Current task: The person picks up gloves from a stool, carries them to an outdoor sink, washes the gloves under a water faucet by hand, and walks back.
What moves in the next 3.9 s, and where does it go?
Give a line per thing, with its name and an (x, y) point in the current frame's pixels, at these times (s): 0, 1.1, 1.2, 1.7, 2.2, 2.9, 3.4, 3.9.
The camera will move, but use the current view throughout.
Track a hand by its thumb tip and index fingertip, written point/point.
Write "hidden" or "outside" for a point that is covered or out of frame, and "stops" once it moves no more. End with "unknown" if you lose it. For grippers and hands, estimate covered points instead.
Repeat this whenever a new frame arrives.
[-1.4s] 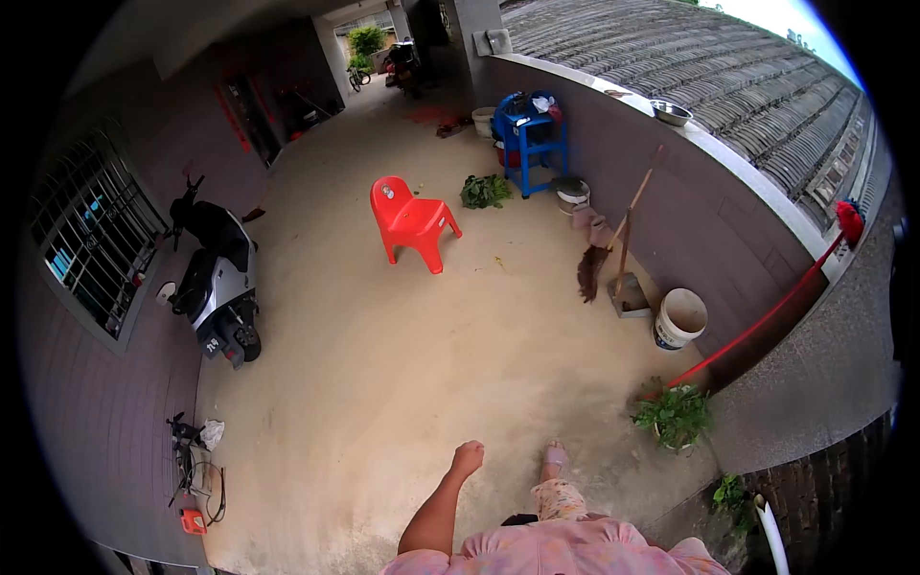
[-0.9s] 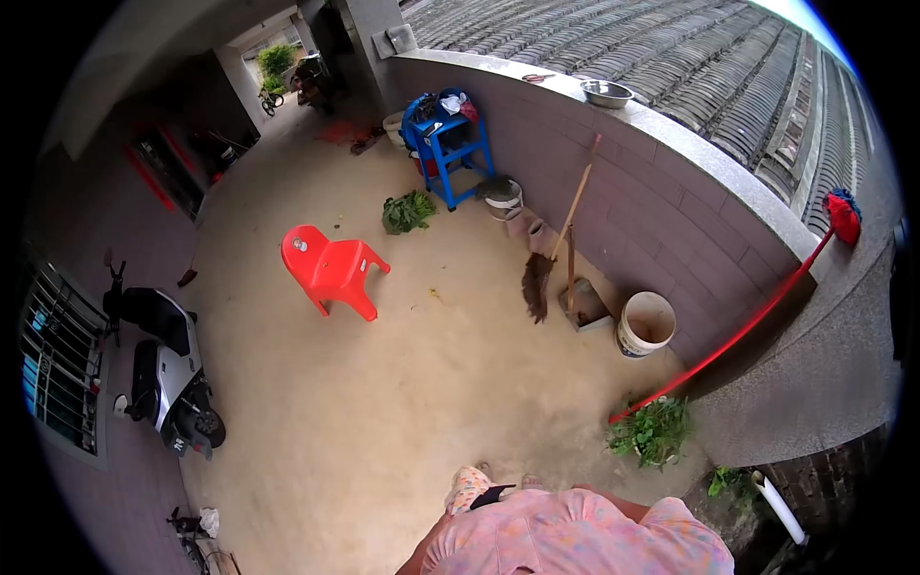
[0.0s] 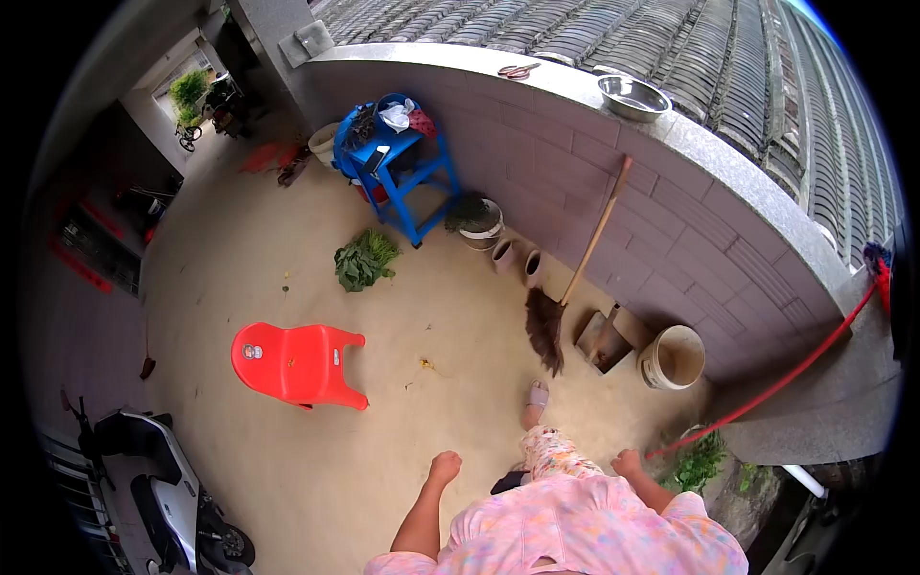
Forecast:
left hand: (459, 457)/(458, 461) (453, 264)/(446, 271) (449, 246)/(439, 257) (434, 241)/(424, 253) (405, 221)/(400, 228) (367, 182)/(360, 187) (378, 167)/(364, 163) (376, 164)/(367, 164)
right hand: (612, 459)/(617, 457) (580, 336)/(596, 341) (564, 311)/(584, 318) (487, 287)/(491, 297) (507, 302)/(516, 316) (495, 310)/(496, 317) (443, 257)/(450, 264) (421, 265)/(430, 274)

